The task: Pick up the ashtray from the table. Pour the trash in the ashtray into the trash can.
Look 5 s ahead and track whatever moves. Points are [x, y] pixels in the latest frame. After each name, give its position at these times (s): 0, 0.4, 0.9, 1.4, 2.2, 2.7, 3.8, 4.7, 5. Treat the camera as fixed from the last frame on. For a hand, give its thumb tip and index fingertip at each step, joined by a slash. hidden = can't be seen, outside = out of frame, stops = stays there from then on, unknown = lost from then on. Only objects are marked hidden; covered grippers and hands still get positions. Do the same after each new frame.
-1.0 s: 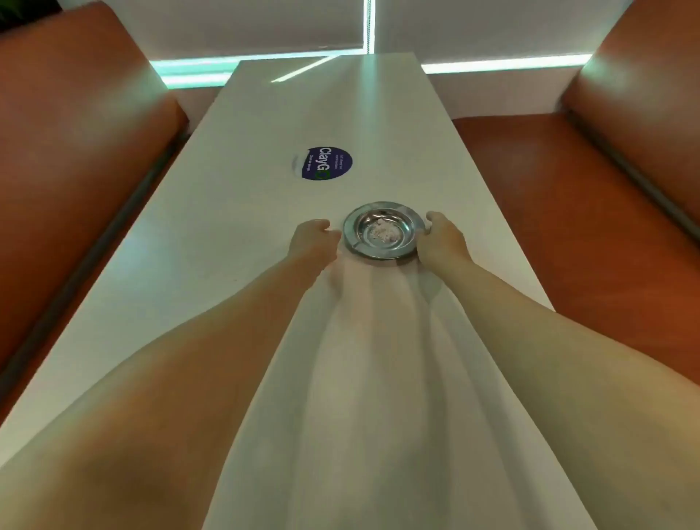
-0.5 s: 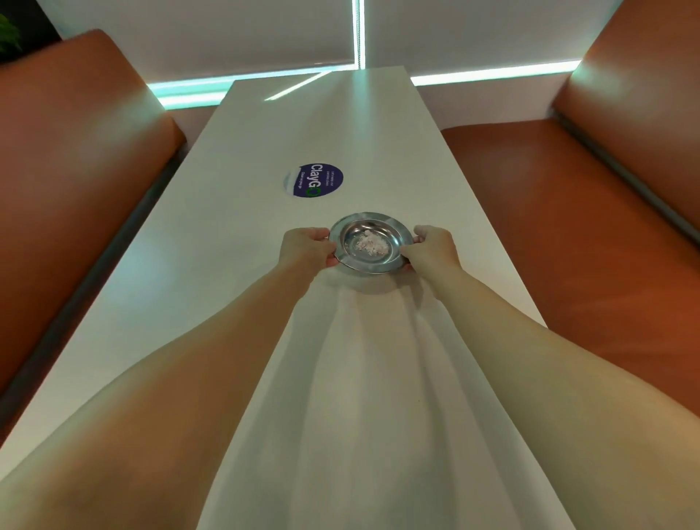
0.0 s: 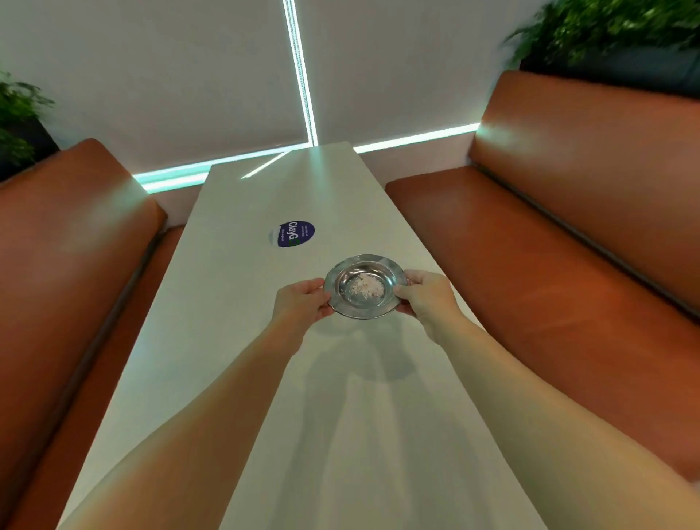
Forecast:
round metal ashtray: [365, 286] [470, 443] outside outside outside [576, 524] [520, 495] [526, 510] [539, 509]
white trash can swing lid: hidden outside outside outside outside outside [541, 462] [527, 459] [516, 461]
small pile of white scraps: [365, 287] [469, 447] outside outside outside [576, 521] hidden hidden hidden
left hand: [330, 294]/[323, 285] [401, 451]/[391, 398] outside outside outside/[597, 525] [535, 489]/[525, 468] [508, 480]/[494, 432] [508, 481]/[495, 433] [505, 477]/[484, 437]
right hand: [395, 295]/[385, 283] [524, 474]/[518, 452] outside outside outside outside/[599, 521] [540, 502]/[527, 490] [546, 523]/[529, 516] [557, 509]/[555, 506]

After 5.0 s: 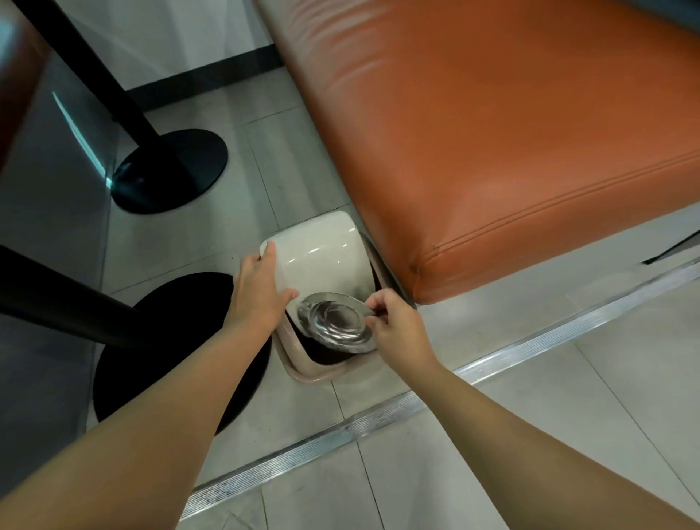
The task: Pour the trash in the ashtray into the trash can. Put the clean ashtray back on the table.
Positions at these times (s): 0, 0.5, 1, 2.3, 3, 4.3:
round metal ashtray: [338, 322] [326, 304] [376, 217] hidden hidden outside
white trash can swing lid: [319, 264] [322, 334] [322, 334] [322, 334] hidden hidden
left hand: [296, 289]/[268, 237] [282, 288]/[284, 275] [262, 212]/[281, 187] unknown
right hand: [366, 318]/[359, 314] [361, 303]/[362, 289] [455, 189]/[437, 172] unknown

